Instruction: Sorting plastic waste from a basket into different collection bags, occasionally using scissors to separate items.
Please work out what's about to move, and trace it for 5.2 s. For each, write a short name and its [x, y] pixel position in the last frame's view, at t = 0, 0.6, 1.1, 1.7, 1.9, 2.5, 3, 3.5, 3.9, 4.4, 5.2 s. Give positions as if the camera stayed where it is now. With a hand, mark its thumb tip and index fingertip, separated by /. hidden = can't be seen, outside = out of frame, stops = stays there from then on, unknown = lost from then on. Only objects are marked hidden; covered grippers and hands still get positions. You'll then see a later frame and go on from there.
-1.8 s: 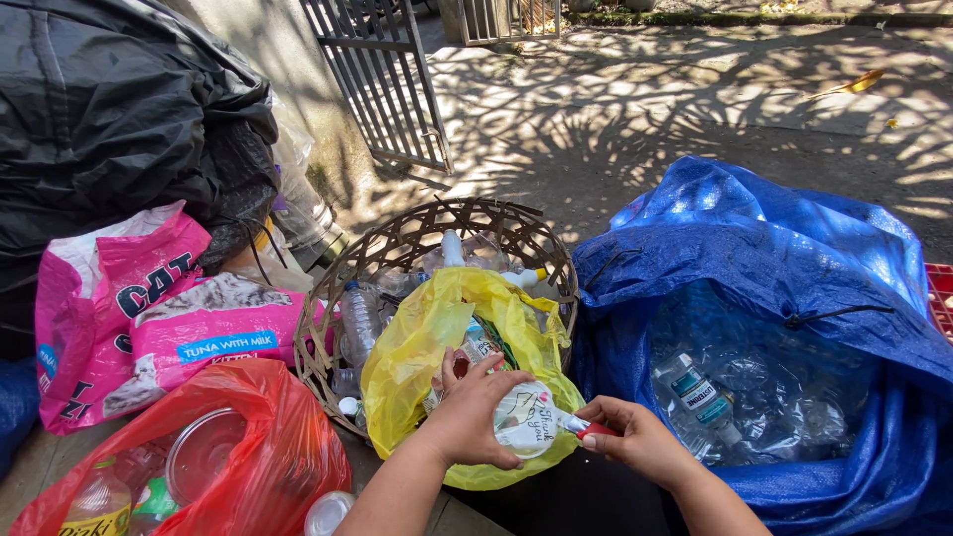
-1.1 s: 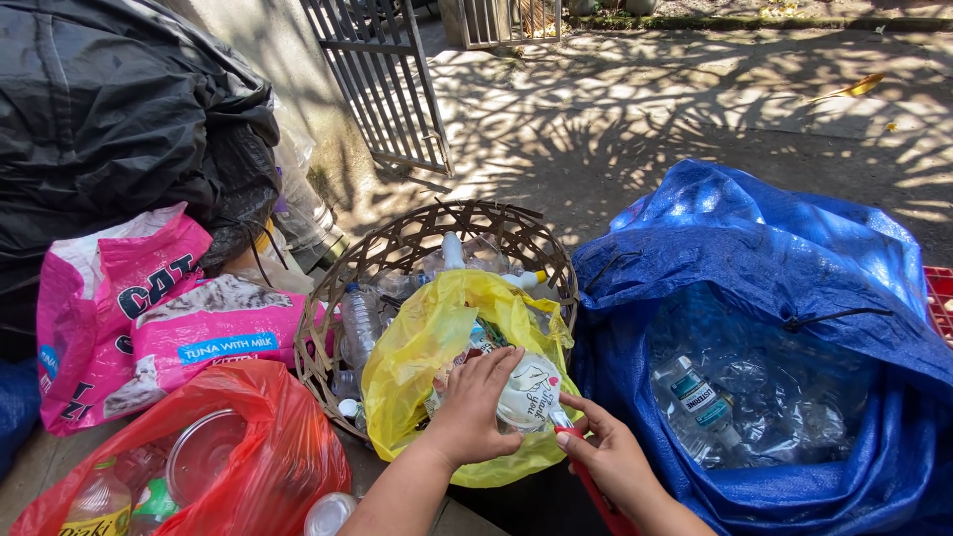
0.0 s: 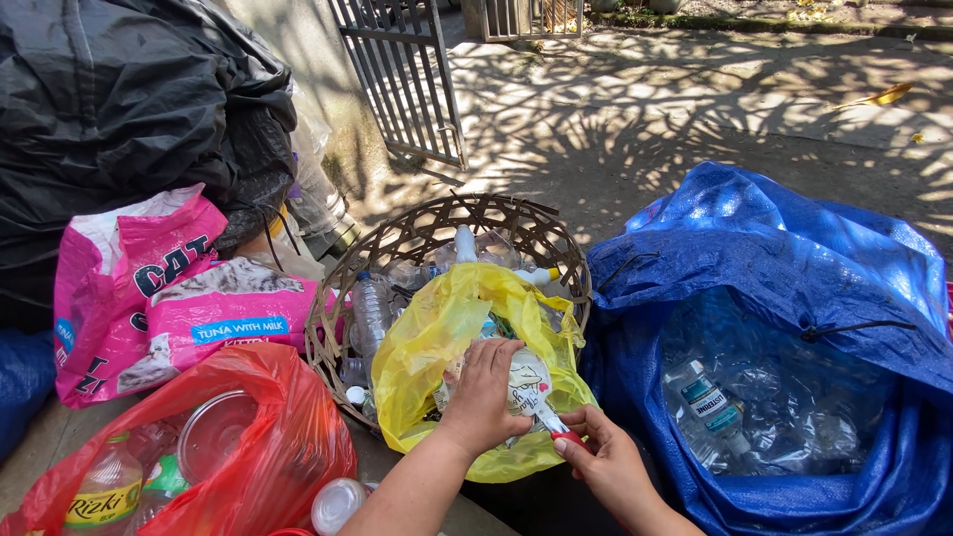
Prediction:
red-handled cutter knife: [566, 438] [574, 431] [583, 438] [597, 449] [570, 450] [566, 437] [565, 436] [564, 426] [564, 404] [548, 409] [541, 416]
clear plastic cup: [503, 387] [504, 389] [506, 396] [501, 389] [502, 389] [506, 395] [505, 394] [508, 403] [510, 372] [506, 364] [490, 368]
white printed cup seal film: [524, 387] [523, 389] [527, 397] [521, 390] [521, 389] [527, 392] [526, 391] [526, 394] [537, 369] [515, 368] [498, 386]
left hand: [527, 416]/[520, 344] [523, 423]/[521, 351] [519, 433]/[527, 363] [522, 425]/[517, 350] [515, 425]/[517, 344] [519, 428]/[530, 352] [515, 426]/[527, 349] [514, 439]/[530, 365] [503, 380]/[491, 349] [488, 372]/[475, 363] [470, 371]/[462, 365]
right hand: [558, 446]/[557, 427] [569, 442]/[565, 426] [582, 449]/[577, 430] [583, 441]/[569, 394] [569, 457]/[561, 392] [569, 446]/[555, 397] [567, 446]/[551, 399] [562, 434]/[543, 404] [566, 415]/[551, 383] [551, 419]/[541, 385] [541, 419]/[538, 371]

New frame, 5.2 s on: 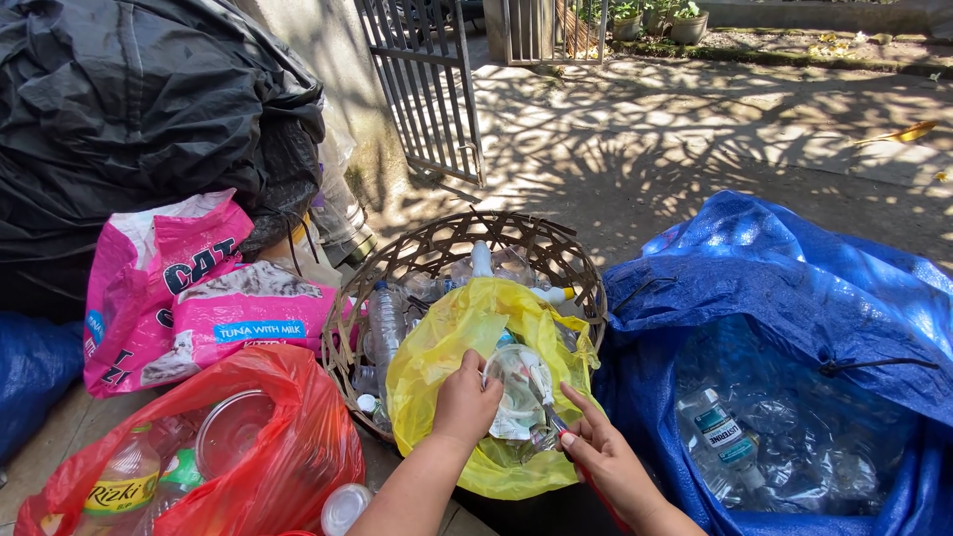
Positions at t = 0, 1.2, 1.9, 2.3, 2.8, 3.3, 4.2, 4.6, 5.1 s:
red-handled cutter knife: [563, 432] [613, 436] [617, 437] [622, 450] [589, 443] [578, 446] [573, 420] [569, 417] [567, 414]
clear plastic cup: [512, 381] [468, 349] [529, 373] [549, 379] [529, 387] [521, 384] [514, 440] [508, 445] [506, 446]
white printed cup seal film: [520, 399] [586, 342] hidden hidden hidden hidden hidden hidden hidden
left hand: [492, 382]/[484, 376] [441, 357]/[443, 332] [482, 353]/[487, 339] [464, 353]/[493, 327] [510, 366]/[477, 324] [509, 370]/[478, 317] [532, 388]/[524, 358] [529, 388]/[527, 369] [529, 390]/[525, 373]
right hand: [564, 435]/[561, 387] [610, 402]/[596, 370] [613, 388]/[589, 379] [621, 402]/[587, 398] [555, 453]/[562, 418] [545, 457]/[558, 415] [571, 418]/[560, 376] [565, 427]/[552, 387] [567, 421]/[551, 389]

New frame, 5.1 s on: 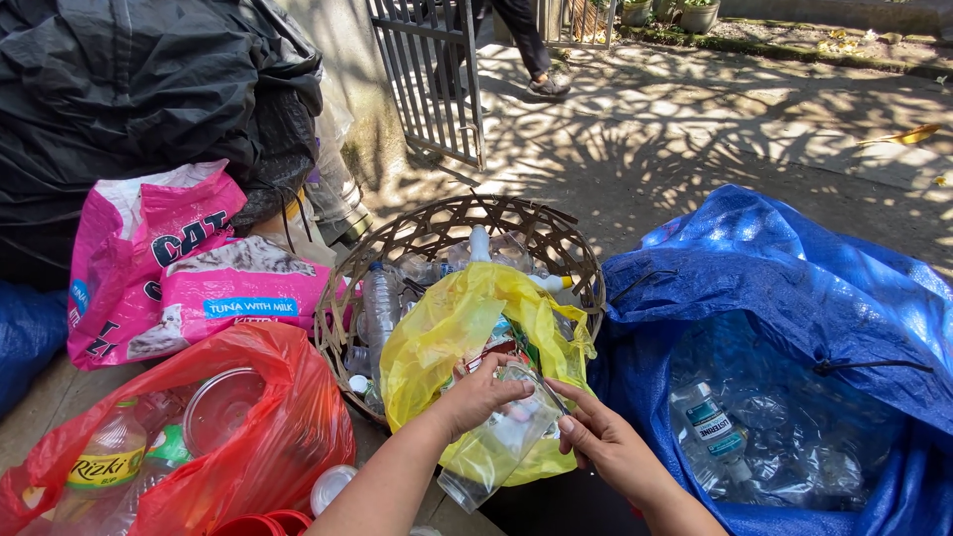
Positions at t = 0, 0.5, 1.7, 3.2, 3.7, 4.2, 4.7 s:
clear plastic cup: [497, 439] [497, 438] [496, 440] [499, 431] [497, 400] [507, 421] [509, 430]
left hand: [524, 385]/[520, 367] [525, 386]/[522, 370] [526, 388]/[524, 376] [523, 388]/[523, 377] [489, 392]/[494, 377] [514, 394]/[516, 369] [536, 392]/[526, 388]

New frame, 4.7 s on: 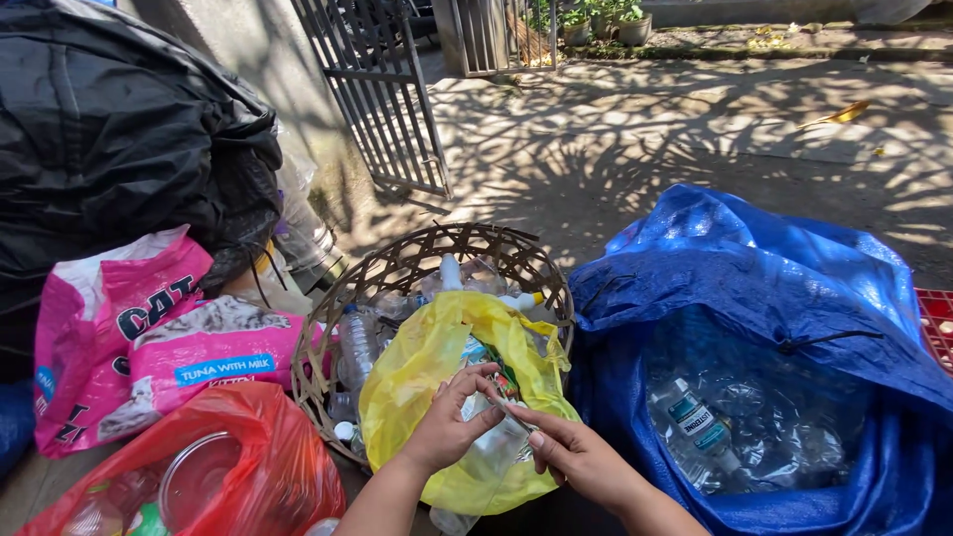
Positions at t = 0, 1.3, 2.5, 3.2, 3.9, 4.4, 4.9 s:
red-handled cutter knife: [524, 426] [560, 433] [561, 443] [533, 415] [518, 404] [544, 391] [555, 429]
clear plastic cup: [482, 454] [483, 431] [483, 436] [471, 450] [480, 461] [487, 450] [475, 433]
left hand: [504, 412]/[495, 409] [474, 379]/[472, 382] [453, 367]/[459, 374] [455, 374]/[464, 368] [481, 387]/[479, 392] [476, 382]/[472, 391] [444, 366]/[452, 358]
right hand: [532, 439]/[508, 412] [551, 394]/[540, 377] [546, 392]/[527, 380] [513, 407]/[497, 375] [517, 413]/[503, 392] [541, 392]/[532, 376] [539, 388]/[523, 367]

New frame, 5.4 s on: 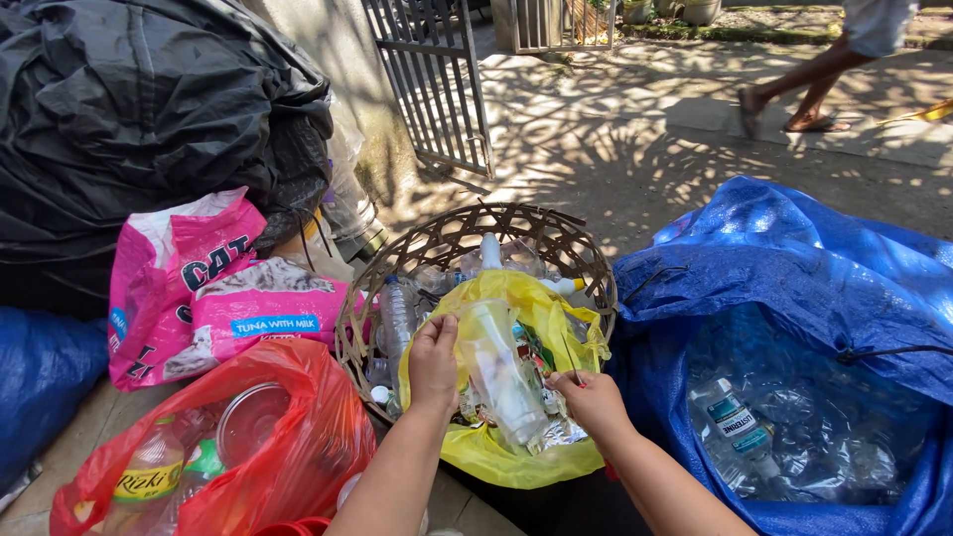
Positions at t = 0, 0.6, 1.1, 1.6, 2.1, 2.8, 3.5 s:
red-handled cutter knife: [581, 390] [588, 384] [520, 466] [437, 524] [506, 515] [501, 534] [492, 535]
clear plastic cup: [503, 375] [512, 333] [435, 485] outside outside outside outside
left hand: [449, 323]/[456, 320] [455, 314]/[459, 316] [195, 369]/[234, 327] outside/[310, 471] outside outside outside
right hand: [555, 378]/[547, 392] [539, 376]/[566, 332] [472, 509]/[468, 435] outside/[400, 514] [474, 535]/[462, 513] outside/[484, 534] outside

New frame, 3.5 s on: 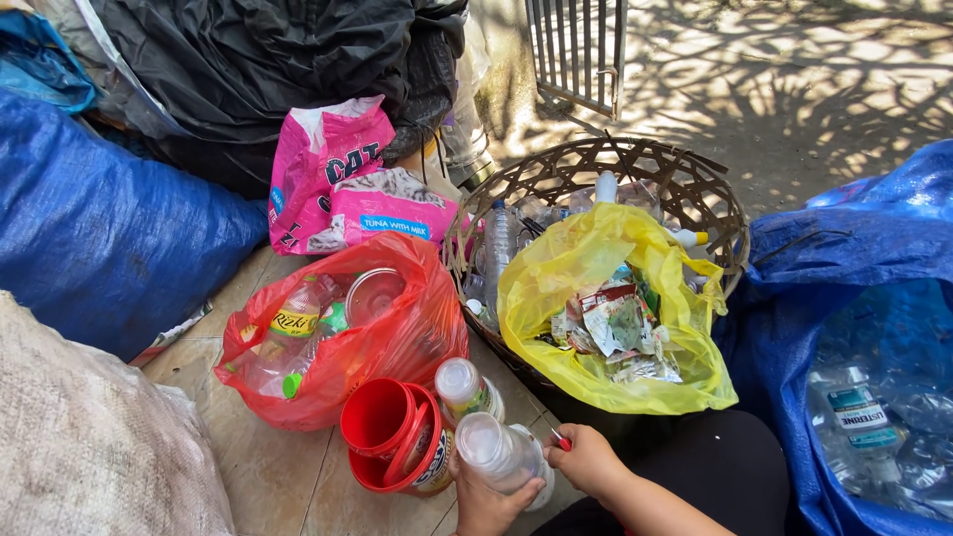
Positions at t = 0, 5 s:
yellow plastic bag of labels: [614, 310] [551, 277]
left hand: [538, 484]/[471, 432] [635, 321]/[638, 315]

